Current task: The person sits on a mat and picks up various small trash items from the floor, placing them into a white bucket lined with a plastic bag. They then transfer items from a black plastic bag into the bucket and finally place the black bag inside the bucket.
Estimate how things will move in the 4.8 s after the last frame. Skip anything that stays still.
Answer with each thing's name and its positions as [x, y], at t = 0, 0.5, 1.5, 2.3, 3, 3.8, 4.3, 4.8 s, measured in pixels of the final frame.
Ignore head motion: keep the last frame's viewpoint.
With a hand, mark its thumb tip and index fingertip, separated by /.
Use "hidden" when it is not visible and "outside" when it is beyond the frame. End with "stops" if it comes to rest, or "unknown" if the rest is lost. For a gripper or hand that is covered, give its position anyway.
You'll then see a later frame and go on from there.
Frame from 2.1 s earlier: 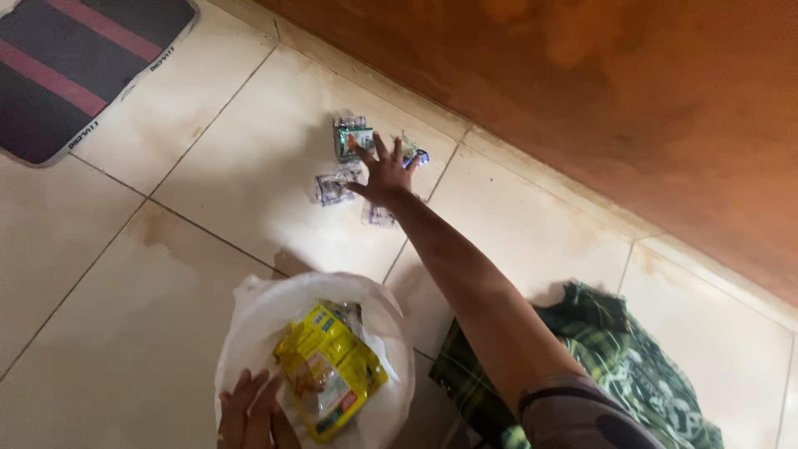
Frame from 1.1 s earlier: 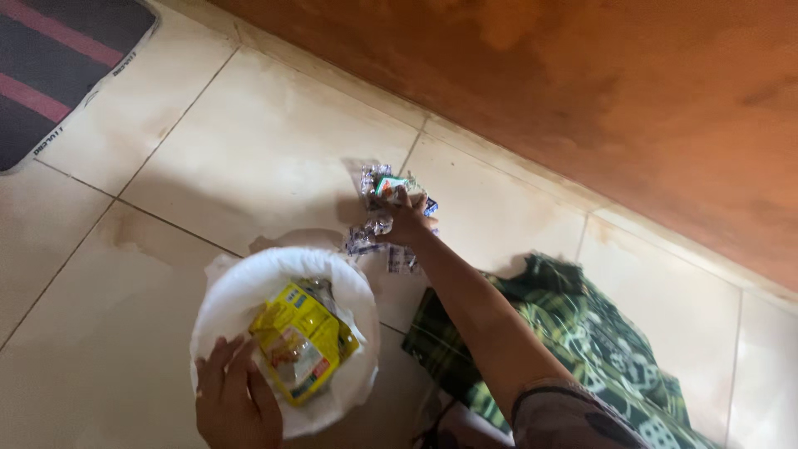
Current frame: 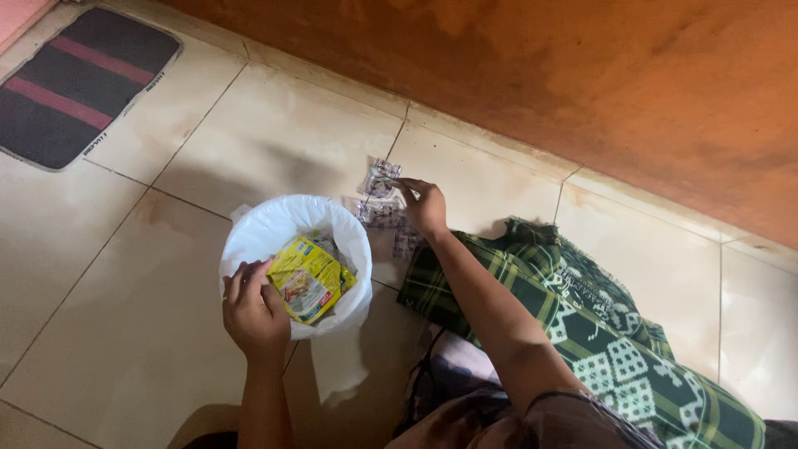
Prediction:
green and white sachet: [397, 182] [307, 228] [298, 252] stops
blue wrapper with a torn strip: [419, 198] [419, 198] [419, 198] [420, 205] [418, 205] [422, 190] [351, 221] [299, 252]
right hand: [401, 187]/[397, 179] [324, 233]/[312, 221] [437, 232]/[417, 190] [434, 226]/[426, 197] [442, 194]/[440, 191] [439, 149]/[438, 145] [359, 151]/[353, 142] [323, 220]/[315, 209]

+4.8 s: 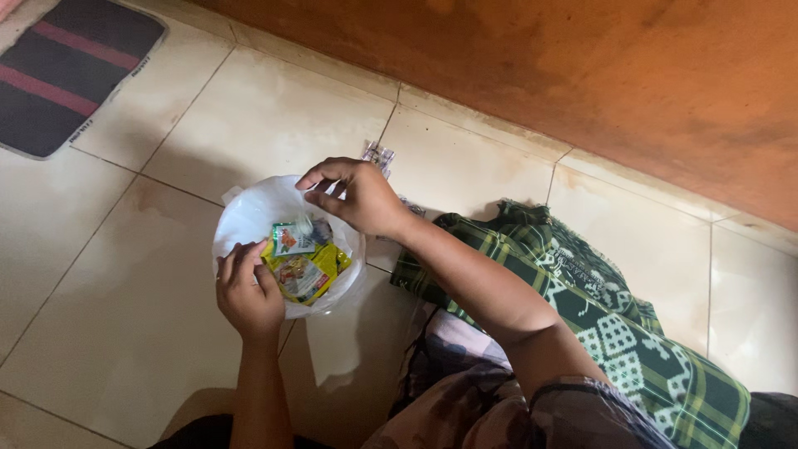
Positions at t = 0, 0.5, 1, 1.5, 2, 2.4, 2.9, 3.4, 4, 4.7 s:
clear purple-printed wrapper: [411, 208] [411, 208] [411, 208] [395, 209] [396, 214] [400, 212] [407, 188] [313, 200] [308, 248] [308, 248]
right hand: [313, 199]/[305, 188] [389, 183]/[393, 166] [398, 224]/[386, 178] [409, 211]/[395, 182] [407, 206]/[399, 185] [412, 208]/[410, 202] [411, 188]/[419, 183] [325, 212]/[329, 193] [324, 220]/[318, 189] [366, 203]/[362, 181]

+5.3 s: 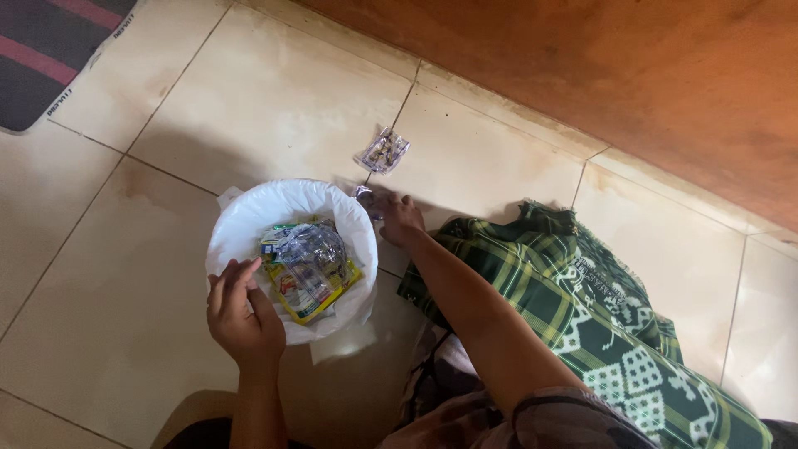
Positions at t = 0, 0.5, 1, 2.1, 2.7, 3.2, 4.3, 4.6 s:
clear purple-printed wrapper: [369, 200] [382, 210] [383, 170] [297, 269] hidden hidden hidden hidden
clear purple-printed wrapper: [383, 151] [383, 151] [383, 151] [383, 151] [386, 157] [390, 164] [319, 205] [305, 273]
left hand: [249, 283]/[258, 261] [252, 291]/[257, 264] [254, 293]/[258, 269] [251, 292]/[253, 267] [249, 286]/[254, 261] [247, 290]/[253, 265] [253, 298]/[255, 268] [251, 300]/[255, 270]
right hand: [386, 233]/[376, 209] [392, 220]/[393, 215] [400, 189]/[403, 186] [398, 174]/[404, 162] [383, 211]/[379, 185] [393, 210]/[387, 188] [354, 263]/[335, 251] [365, 249]/[356, 217]

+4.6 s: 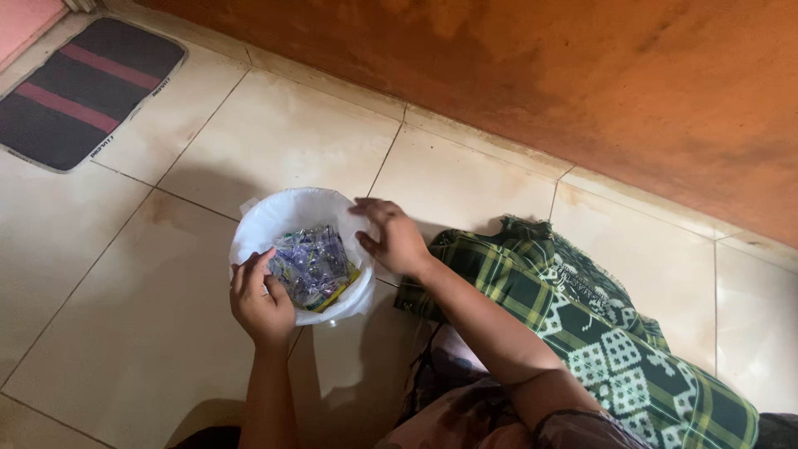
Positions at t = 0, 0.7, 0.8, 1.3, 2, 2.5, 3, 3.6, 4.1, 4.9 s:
white bucket lined with a plastic bag: [303, 256] [302, 255] [304, 256] [318, 251] [460, 182] [614, 191] [718, 213] [749, 252] [738, 260] [725, 245]
left hand: [267, 278]/[271, 252] [267, 278]/[271, 253] [267, 277]/[272, 253] [267, 277]/[258, 242] [406, 194]/[422, 155] [576, 177]/[603, 151] [692, 183]/[721, 165] [745, 221]/[760, 199] [721, 230]/[734, 211] [713, 223]/[726, 198]
right hand: [361, 237]/[353, 210] [357, 234]/[359, 220] [357, 234]/[357, 223] [375, 234]/[374, 225] [516, 193]/[516, 179] [667, 219]/[669, 209] [768, 255]/[770, 247] outside [794, 306]/[794, 303] [758, 297]/[764, 289]

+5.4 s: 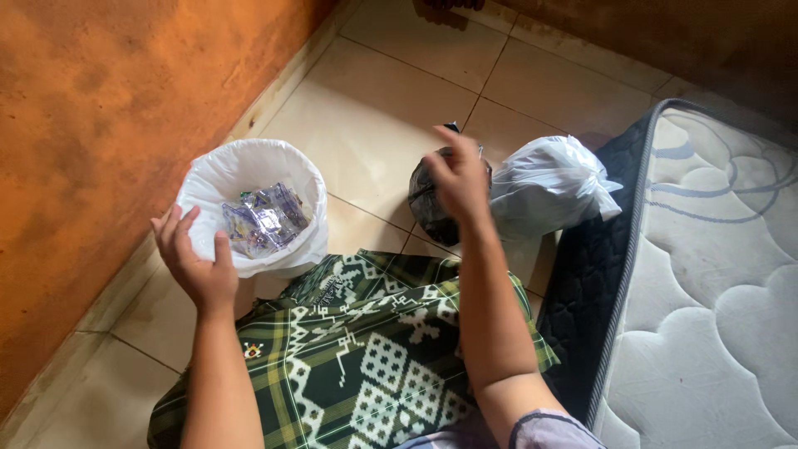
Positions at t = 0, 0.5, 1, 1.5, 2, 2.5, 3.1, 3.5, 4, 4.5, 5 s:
black plastic bag: [439, 202] [445, 197] [372, 224] [368, 229] [396, 223] [389, 224] [391, 233] [406, 221] [407, 222] [397, 237] [402, 242]
left hand: [223, 231]/[197, 211] [335, 229]/[327, 206] [347, 239]/[338, 219] [367, 244]/[367, 226] [351, 249]/[358, 243] [370, 244]/[359, 241] [345, 247]/[352, 232] [356, 250]/[367, 241] [356, 260]/[345, 230] [342, 246]/[349, 248] [329, 244]/[340, 245]
right hand: [428, 156]/[439, 129] [456, 176]/[479, 167] [398, 216]/[386, 197] [393, 217]/[379, 211] [448, 175]/[444, 166] [418, 199]/[411, 180] [437, 191]/[429, 190] [444, 164]/[440, 166] [477, 153]/[476, 147] [420, 191]/[414, 177] [414, 250]/[402, 192]

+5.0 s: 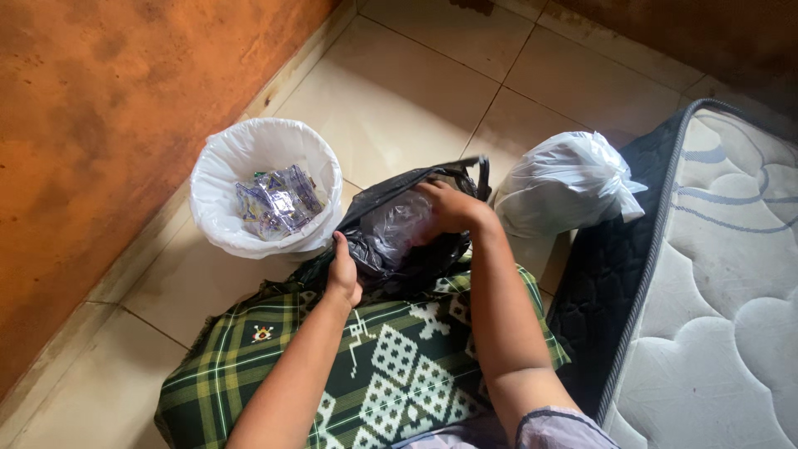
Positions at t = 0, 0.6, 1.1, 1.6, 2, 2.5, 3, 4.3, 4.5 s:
black plastic bag: [409, 234] [409, 236] [412, 242] [444, 209] [434, 208] [436, 209] [429, 225] [421, 227] [422, 227]
crumpled translucent plastic bag: [395, 224] [405, 220] [387, 164] [294, 164] [284, 195] [285, 209] [277, 201] stops
red snack wrapper: [441, 203] [441, 203] [441, 203] [441, 203] [441, 203] [441, 203] [441, 203] [415, 210] [417, 208]
left hand: [336, 232]/[346, 233] [345, 233]/[342, 231] [355, 224]/[353, 223] [372, 225]/[369, 219] [402, 244]/[362, 209] [405, 241]/[373, 206] [376, 242]/[373, 206] [370, 248]/[372, 211] [370, 248]/[370, 210]
right hand: [424, 245]/[414, 184] [418, 199]/[424, 187] [435, 149]/[442, 137] [324, 148]/[316, 133] [270, 215]/[258, 170] [291, 224]/[289, 193] [377, 169]/[381, 152] [435, 212]/[421, 202] [438, 211]/[424, 196]

